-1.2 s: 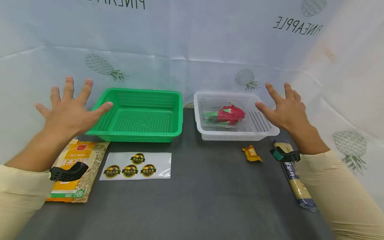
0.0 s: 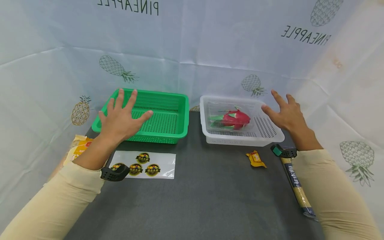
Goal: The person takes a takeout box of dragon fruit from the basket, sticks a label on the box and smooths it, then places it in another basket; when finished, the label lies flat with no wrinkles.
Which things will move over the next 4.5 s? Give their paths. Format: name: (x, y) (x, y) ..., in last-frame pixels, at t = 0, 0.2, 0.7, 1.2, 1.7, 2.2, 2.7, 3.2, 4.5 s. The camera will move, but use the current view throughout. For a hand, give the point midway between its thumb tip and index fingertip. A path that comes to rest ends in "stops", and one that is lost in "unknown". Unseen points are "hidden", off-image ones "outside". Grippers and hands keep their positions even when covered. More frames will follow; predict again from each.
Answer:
left hand: (140, 100) (145, 101) (162, 105) (178, 109) (192, 112) (205, 116) (212, 121) (213, 123) (214, 126)
right hand: (271, 97) (272, 98) (271, 100) (272, 102) (271, 103) (269, 105) (266, 107) (264, 108) (254, 112)

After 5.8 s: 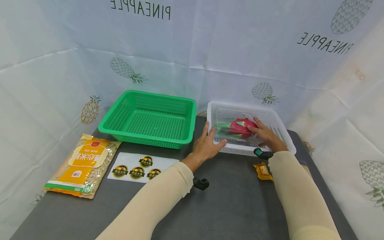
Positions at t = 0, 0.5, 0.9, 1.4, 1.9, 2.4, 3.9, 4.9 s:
clear plastic takeout box of dragon fruit: (238, 125) (237, 123) (237, 122) (237, 122) (242, 122) (248, 123) (256, 123) (239, 142)
left hand: (220, 133) (220, 133) (221, 133) (220, 133) (220, 133) (221, 132) (223, 117) (214, 129)
right hand: (253, 122) (257, 117) (259, 115) (263, 116) (269, 117) (275, 119) (291, 115) (282, 137)

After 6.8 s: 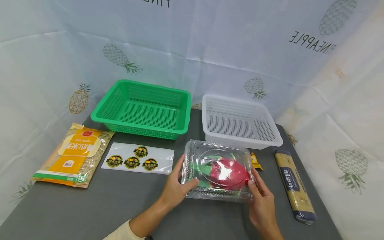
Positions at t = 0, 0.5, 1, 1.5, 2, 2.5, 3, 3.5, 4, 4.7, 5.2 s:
clear plastic takeout box of dragon fruit: (217, 169) (214, 176) (211, 180) stops
left hand: (191, 167) (187, 174) (184, 177) (182, 177) (183, 177) (183, 177) (183, 178) (183, 178) (183, 178) (182, 177) (181, 175)
right hand: (253, 174) (248, 181) (243, 184) (244, 184) (250, 170) (246, 160) (239, 153) (231, 154) (231, 159) stops

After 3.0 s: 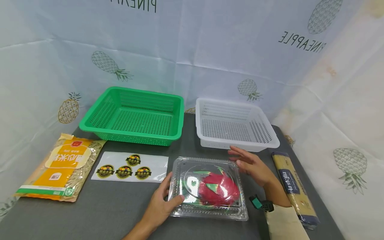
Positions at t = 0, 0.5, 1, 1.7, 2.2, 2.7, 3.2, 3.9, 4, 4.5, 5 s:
left hand: (177, 186) (177, 186) (177, 186) (176, 184) (175, 182) (156, 167) (136, 155) (126, 150) (125, 150) (127, 153) (128, 156)
right hand: (235, 156) (226, 158) (227, 163) (226, 166) stops

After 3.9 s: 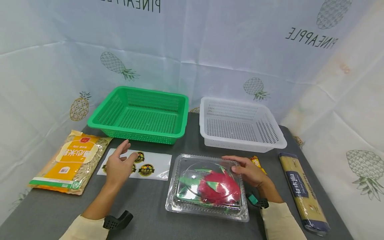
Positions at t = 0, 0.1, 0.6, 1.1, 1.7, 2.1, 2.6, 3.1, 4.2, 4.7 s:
round black and gold label sticker: (138, 157) (138, 157) (138, 157) (138, 157) (138, 156) (139, 156) (139, 157) (136, 156) (142, 152) (156, 158)
left hand: (129, 147) (129, 147) (131, 150) (132, 154) (133, 153) (133, 154) (135, 157) (136, 156) (141, 152) (153, 155)

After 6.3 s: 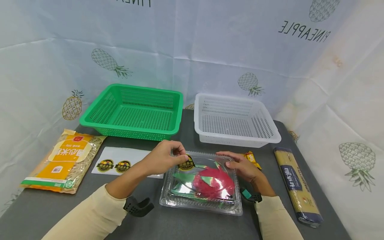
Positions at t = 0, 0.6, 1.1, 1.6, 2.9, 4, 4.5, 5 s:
round black and gold label sticker: (185, 163) (200, 171) (204, 173) (203, 172) stops
left hand: (185, 161) (201, 169) (205, 171) (204, 169) (205, 170) (207, 167) (198, 162) (202, 160)

